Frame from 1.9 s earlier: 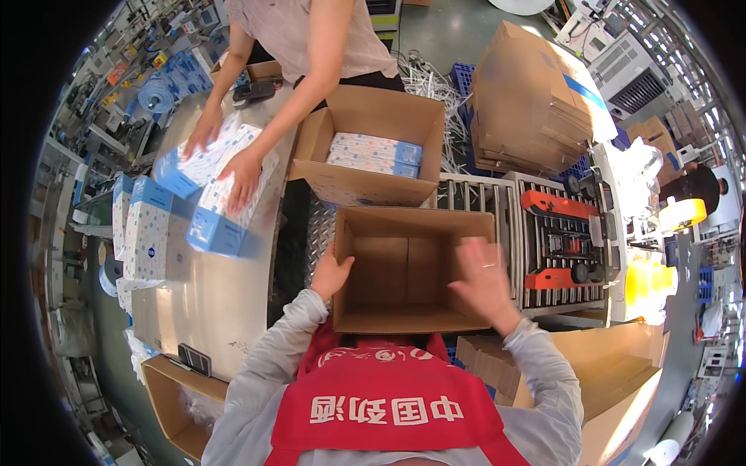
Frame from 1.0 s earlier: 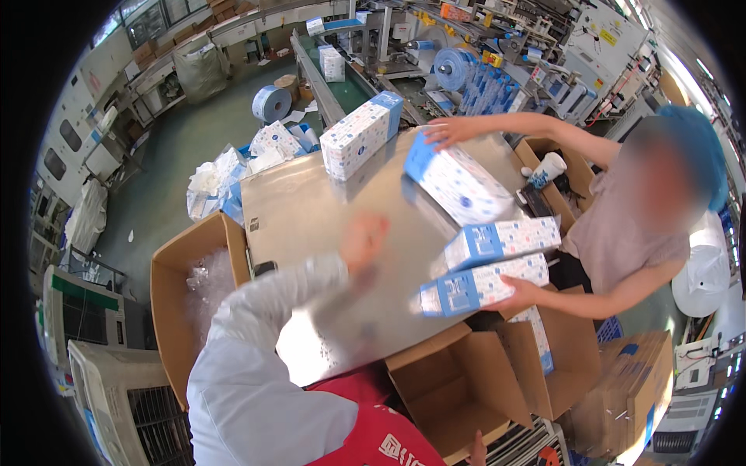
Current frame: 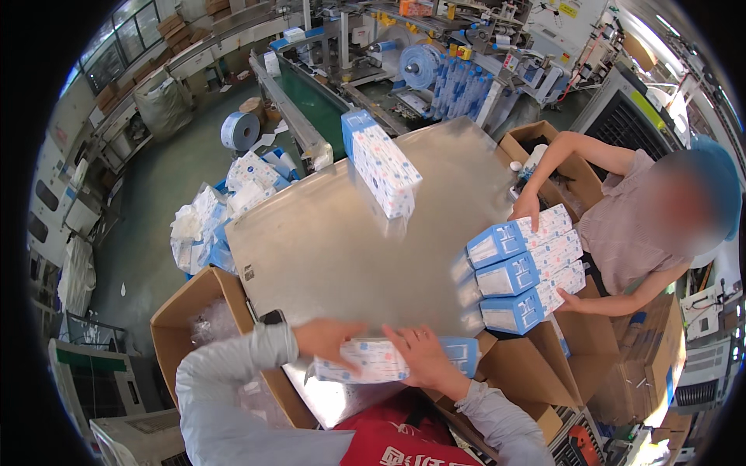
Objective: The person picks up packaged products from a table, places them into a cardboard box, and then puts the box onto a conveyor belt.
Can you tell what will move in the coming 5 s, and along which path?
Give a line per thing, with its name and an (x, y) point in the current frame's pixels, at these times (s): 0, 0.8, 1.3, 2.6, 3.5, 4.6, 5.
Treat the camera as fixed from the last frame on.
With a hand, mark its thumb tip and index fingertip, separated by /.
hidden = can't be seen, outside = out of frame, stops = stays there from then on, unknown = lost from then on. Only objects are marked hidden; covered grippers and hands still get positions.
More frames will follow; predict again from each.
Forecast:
cardboard box: (513, 384) (513, 384) (513, 384) (513, 384) (477, 415) (468, 382) (468, 382)
blue and white tissue pack: (396, 359) (577, 408) (634, 456) hidden (462, 409) hidden hidden
blue and white tissue pack: (381, 163) (440, 259) (540, 418) (462, 421) (462, 421) hidden hidden
blue and white tissue pack: (272, 64) (272, 64) (272, 64) (272, 64) (510, 405) (476, 407) (476, 407)
blue and white tissue pack: hidden hidden hidden (278, 131) (278, 131) (385, 177) (333, 242)
left hand: (357, 369)/(367, 324) (416, 301)/(425, 256) (498, 416)/(545, 398) (318, 341)/(313, 335) (295, 366)/(294, 358) (362, 357)/(356, 344) (372, 287)/(350, 251)
right hand: (402, 372)/(391, 326) (553, 450)/(601, 437) outside (450, 365)/(467, 325) (492, 409)/(498, 390) (398, 199)/(420, 155) (395, 191)/(420, 154)

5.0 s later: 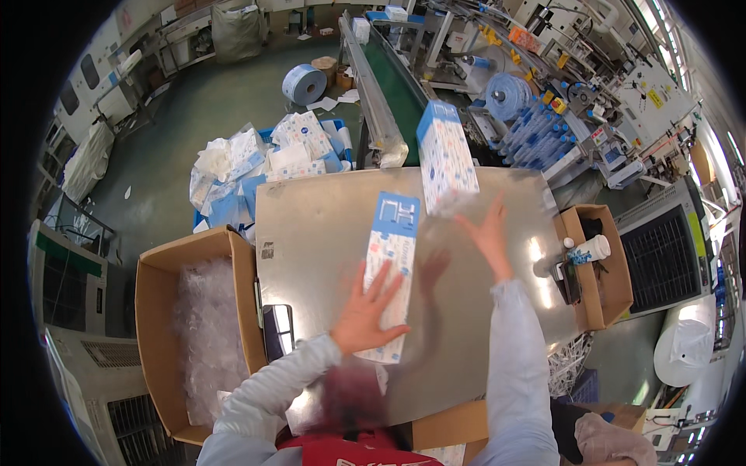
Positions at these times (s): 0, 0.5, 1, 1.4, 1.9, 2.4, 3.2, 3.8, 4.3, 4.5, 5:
cardboard box: (450, 435) (450, 435) (450, 435) (450, 435) (450, 435) (450, 435) (450, 435) outside outside stops
blue and white tissue pack: (388, 276) (386, 294) (345, 343) (344, 335) (340, 333) (340, 341) outside outside outside outside outside
blue and white tissue pack: (446, 157) (435, 296) (393, 352) (390, 343) (387, 341) (388, 349) outside outside outside outside outside
blue and white tissue pack: (361, 30) (361, 30) (361, 30) (361, 30) (432, 248) (435, 352) hidden outside outside stops
left hand: (397, 322)/(390, 278) (399, 338)/(391, 300) (370, 392)/(368, 358) (382, 395)/(379, 362) (379, 396)/(375, 362) (337, 340)/(328, 321) outside/(568, 446) outside (395, 463)/(406, 441) outside/(455, 453) (429, 465)/(452, 455)
right hand: (452, 225)/(489, 198) (426, 360)/(423, 346) (410, 416)/(407, 415) (435, 240)/(435, 237) (441, 286)/(468, 250) (432, 333)/(430, 330) outside outside (442, 456)/(468, 450) outside outside

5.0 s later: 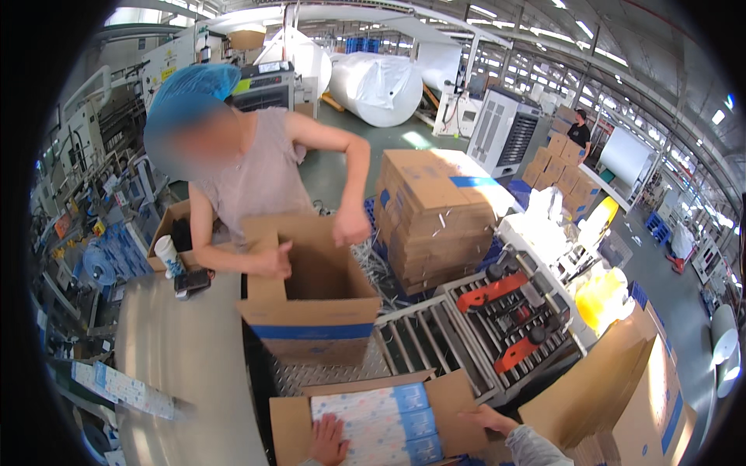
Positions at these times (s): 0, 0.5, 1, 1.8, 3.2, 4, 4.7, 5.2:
cardboard box: (375, 425) (421, 374) (459, 337) (470, 325) (543, 327) hidden hidden hidden
cardboard box: hidden hidden hidden hidden (679, 415) (392, 434) (413, 418) (409, 420)
blue and white tissue pack: (375, 431) (421, 375) (421, 375) hidden hidden hidden hidden hidden
left hand: (351, 443)/(340, 421) (338, 419)/(328, 412) (424, 375)/(385, 356) (414, 359)/(394, 362) (381, 441)/(380, 434) (283, 406)/(232, 410) (337, 463)/(317, 411) (396, 459)/(358, 428)
right hand: (458, 414)/(456, 409) (474, 353)/(485, 359) (462, 327)/(460, 311) (469, 354)/(467, 332) (663, 440)/(672, 431) (501, 384)/(501, 378) (444, 375)/(456, 346) (407, 388)/(402, 361)

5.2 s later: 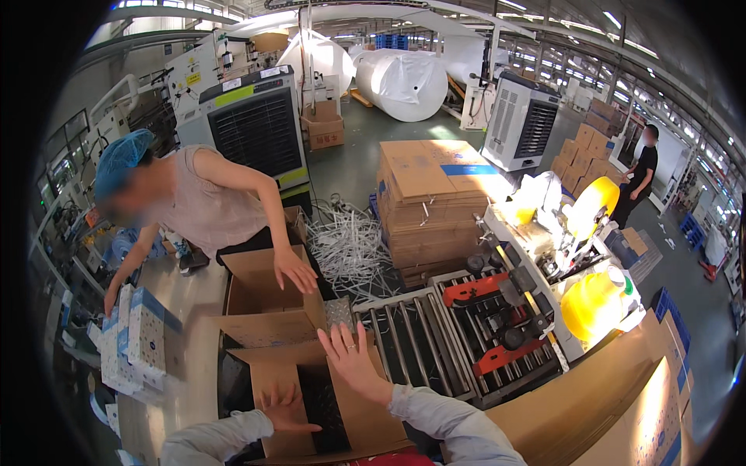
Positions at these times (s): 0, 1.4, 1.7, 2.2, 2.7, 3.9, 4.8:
cardboard box: (321, 398) (332, 388) (326, 400) (323, 397) (327, 394) (277, 391) (277, 391)
blue and white tissue pack: hidden (122, 362) (122, 362) (122, 362) (122, 362) (180, 394) (337, 308)
blue and white tissue pack: hidden hidden hidden hidden (104, 355) (164, 373) (284, 416)
left hand: (316, 437)/(297, 400) (272, 384)/(271, 372) (267, 392)/(259, 380) (286, 421)/(264, 407) (169, 387)/(158, 376) (176, 384)/(156, 358) (270, 425)/(266, 399)
right hand: (337, 370)/(326, 340) (257, 425)/(269, 407) (372, 408)/(379, 376) (375, 396)/(395, 381) (371, 389)/(383, 385) (199, 401)/(169, 386) (353, 354)/(373, 321)

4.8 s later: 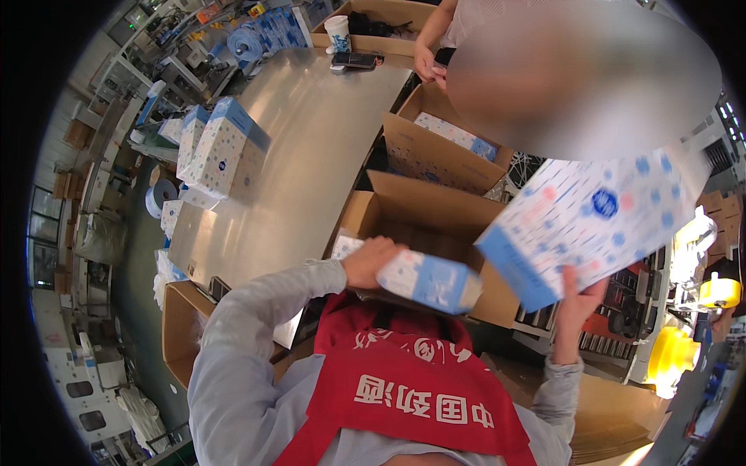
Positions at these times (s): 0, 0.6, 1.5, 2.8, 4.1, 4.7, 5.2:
blue and white tissue pack: (589, 227) (420, 281) hidden (423, 262) hidden hidden hidden
blue and white tissue pack: (408, 274) (408, 300) (408, 300) (408, 300) hidden hidden hidden
blue and white tissue pack: (227, 148) (233, 144) (313, 229) (439, 249) hidden (449, 254) (449, 254)
left hand: (392, 281)/(407, 251) (251, 182)/(221, 173) (232, 293)/(214, 285) (404, 271)/(402, 259) (376, 253)/(388, 251) (405, 275)/(417, 269) (348, 261)/(345, 244)
right hand: (560, 272)/(591, 253) (427, 279)/(430, 261) (301, 247)/(275, 202) (442, 281)/(451, 255) (400, 252)/(384, 212) (426, 294)/(396, 243) (340, 247)/(328, 246)

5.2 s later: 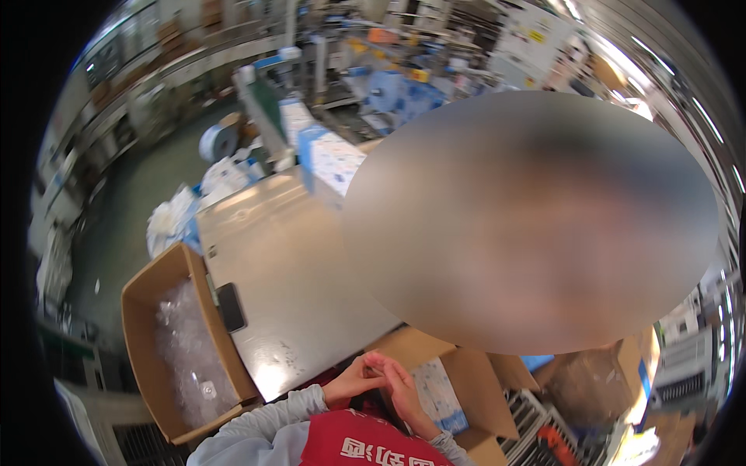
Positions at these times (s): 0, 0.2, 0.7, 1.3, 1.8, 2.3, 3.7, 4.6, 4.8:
blue and white tissue pack: (330, 161) (330, 175) (332, 213) (274, 264) (272, 287) (279, 291) (468, 299) (407, 427) (404, 432)
blue and white tissue pack: (296, 120) (296, 120) (296, 120) (256, 171) (273, 275) (259, 255) (555, 378) (466, 426) (454, 425)
blue and white tissue pack: hidden (207, 93) (207, 93) (207, 93) (207, 93) (300, 162) (581, 411) (500, 417) (487, 414)
left hand: (386, 380)/(385, 361) (322, 351)/(312, 334) (283, 293)/(264, 269) (293, 271)/(272, 246) (301, 296)/(273, 272) (307, 308)/(282, 279) (402, 346)/(433, 284) (403, 420)/(406, 406) (385, 412)/(390, 386)
right hand: (387, 366)/(372, 356) (340, 312)/(337, 299) (332, 210)/(336, 176) (294, 231)/(294, 219) (312, 273)/(321, 254) (336, 188)/(352, 158) (454, 435)/(463, 416) (457, 432)/(471, 432) (453, 440)/(482, 432)

